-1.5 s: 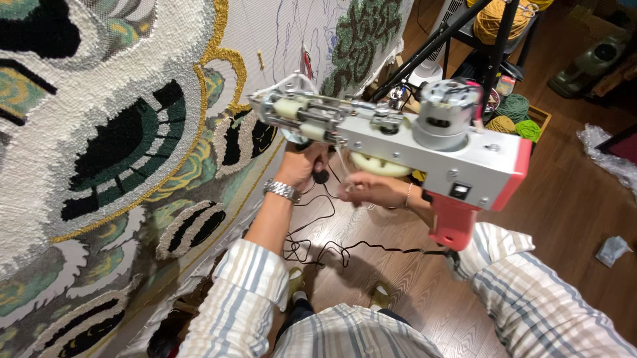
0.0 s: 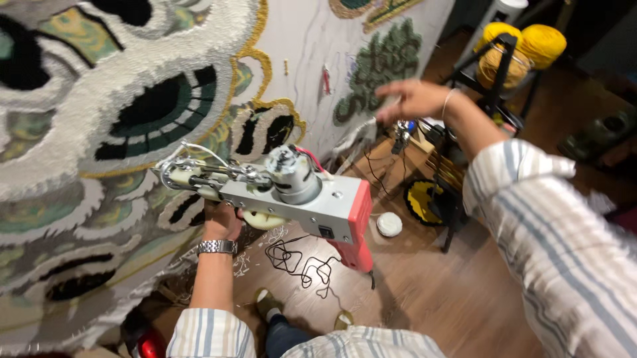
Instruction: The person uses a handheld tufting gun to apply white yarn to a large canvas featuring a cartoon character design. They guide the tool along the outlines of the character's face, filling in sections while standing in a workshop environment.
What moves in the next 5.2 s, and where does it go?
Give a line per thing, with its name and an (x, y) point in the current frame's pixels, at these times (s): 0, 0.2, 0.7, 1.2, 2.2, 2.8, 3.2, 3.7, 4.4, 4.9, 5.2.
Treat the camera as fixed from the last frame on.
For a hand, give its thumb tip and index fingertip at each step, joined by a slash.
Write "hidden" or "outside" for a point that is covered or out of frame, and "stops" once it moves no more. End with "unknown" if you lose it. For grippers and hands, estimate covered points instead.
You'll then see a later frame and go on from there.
grey and pink tufting gun: (284, 199) (294, 207) (284, 173) (271, 164) (298, 163) (319, 166) (311, 150) (334, 117) (356, 106) (350, 107) (353, 97)
left hand: (234, 191)/(227, 181) (234, 214)/(226, 202) (205, 220)/(210, 236) (194, 214)/(197, 213) (206, 178)/(214, 174) (227, 171)/(234, 165) (229, 156)/(235, 156) (254, 123)/(255, 131) (278, 123)/(283, 119) (277, 117)/(278, 121) (275, 111)/(278, 111)
right hand: (381, 115)/(373, 93) (374, 171)/(349, 140) (320, 189)/(315, 192) (319, 177)/(305, 183) (346, 193)/(335, 192) (362, 197)/(346, 197) (352, 179)/(338, 186) (374, 144)/(360, 155) (390, 128)/(374, 140) (385, 131)/(372, 142) (384, 121)/(375, 130)

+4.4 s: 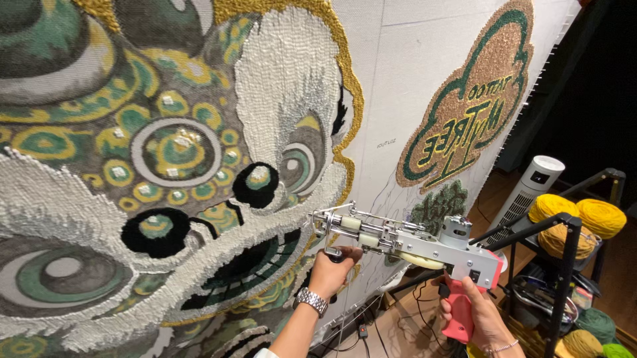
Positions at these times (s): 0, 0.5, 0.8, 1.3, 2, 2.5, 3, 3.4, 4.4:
grey and pink tufting gun: (431, 251) (425, 251) (429, 242) (450, 214) (489, 172) (486, 166) (495, 128) (500, 116) (507, 106)
left hand: (354, 259)/(358, 253) (354, 253)/(352, 255) (355, 249)/(353, 245) (369, 226)/(373, 217) (419, 189)/(408, 190) (410, 172)/(402, 179) (413, 145)/(409, 153) (406, 135)/(408, 138) (410, 129)/(409, 135)
right hand: (466, 277)/(446, 282) (462, 279)/(443, 284) (461, 269)/(447, 272) (481, 237)/(464, 244) (519, 195)/(502, 211) (515, 191)/(495, 197) (535, 156)/(512, 174) (544, 139)/(513, 163) (554, 125)/(512, 152)

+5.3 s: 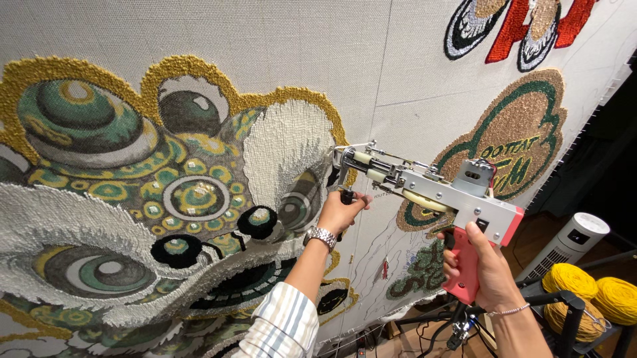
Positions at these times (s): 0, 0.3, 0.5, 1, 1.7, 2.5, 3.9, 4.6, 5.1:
grey and pink tufting gun: (446, 195) (431, 188) (414, 187) (408, 185) (406, 185) (406, 181) (414, 177) (472, 187) (477, 203)
left hand: (369, 198)/(363, 203) (363, 188)/(357, 197) (354, 180)/(349, 187) (351, 174)/(346, 179) (350, 171)/(346, 181) (351, 166)/(345, 178) (352, 160)/(351, 164) (391, 185)/(393, 187) (384, 203)/(392, 203)
right hand: (470, 223)/(446, 233) (446, 217)/(435, 226) (421, 216)/(414, 222) (409, 213)/(407, 221) (420, 209)/(405, 216) (418, 204)/(407, 210) (428, 201)/(404, 211) (524, 221)/(471, 224) (534, 239)/(480, 240)

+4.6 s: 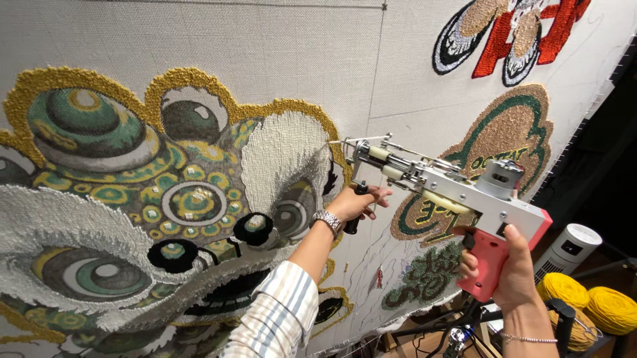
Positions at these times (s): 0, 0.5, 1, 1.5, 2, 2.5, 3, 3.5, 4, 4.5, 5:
grey and pink tufting gun: (462, 196) (467, 211) (443, 227) (428, 243) (426, 245) (424, 248) (432, 239) (423, 249) (426, 253) (423, 251) (421, 247)
left hand: (385, 194)/(387, 197) (378, 212)/(386, 211) (368, 233)/(371, 237) (360, 241)/(365, 244) (360, 250)/(359, 254) (357, 251)/(360, 255) (363, 231)/(358, 232) (360, 243)/(359, 248) stops
right hand: (511, 228)/(462, 231) (521, 245)/(471, 247) (490, 256)/(439, 264) (469, 268)/(430, 277) (464, 271)/(424, 282) (464, 275)/(421, 285) (469, 268)/(429, 277) (460, 277)/(419, 287) (458, 282)/(424, 287) (454, 280)/(423, 287) (451, 276)/(425, 280)

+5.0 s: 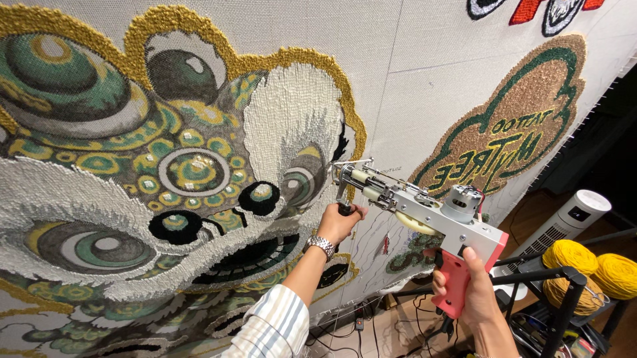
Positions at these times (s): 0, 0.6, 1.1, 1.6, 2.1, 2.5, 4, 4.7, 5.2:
grey and pink tufting gun: (434, 216) (420, 206) (404, 203) (400, 201) (382, 204) (386, 200) (414, 200) (450, 219) (434, 216)
left hand: (366, 210)/(361, 218) (358, 205)/(353, 208) (347, 200)/(345, 203) (346, 199)/(341, 202) (335, 187)/(333, 195) (333, 185)/(329, 194) (364, 193)/(359, 196) (382, 205)/(378, 207) (370, 215)/(365, 218)
right hand: (467, 249)/(436, 250) (448, 238)/(430, 239) (421, 231)/(409, 236) (414, 229)/(404, 232) (387, 238)/(389, 243) (389, 232)/(386, 240) (437, 236)/(424, 236) (491, 258)/(458, 244) (466, 248)/(436, 244)

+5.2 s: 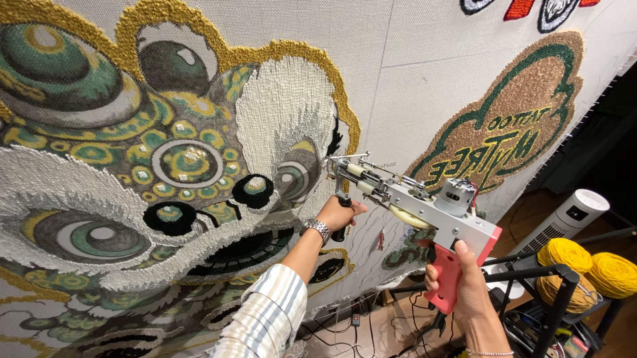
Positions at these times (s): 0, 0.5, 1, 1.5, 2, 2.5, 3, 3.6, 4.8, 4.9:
grey and pink tufting gun: (429, 210) (414, 203) (381, 197) (386, 194) (388, 190) (391, 188) (422, 192) (455, 204) (429, 201) (424, 200)
left hand: (366, 209)/(361, 212) (362, 195)/(358, 200) (339, 180)/(333, 185) (335, 170)/(332, 182) (335, 165)/(327, 178) (335, 165)/(326, 182) (363, 182)/(358, 177) (384, 189)/(378, 198) (364, 202)/(360, 207) (364, 199)/(360, 204)
right hand: (459, 241)/(430, 237) (440, 232)/(423, 234) (384, 228)/(380, 234) (389, 221)/(381, 227) (390, 219)/(380, 226) (395, 218)/(387, 223) (451, 221)/(425, 226) (497, 240)/(447, 239) (460, 230)/(423, 238) (456, 229)/(422, 237)

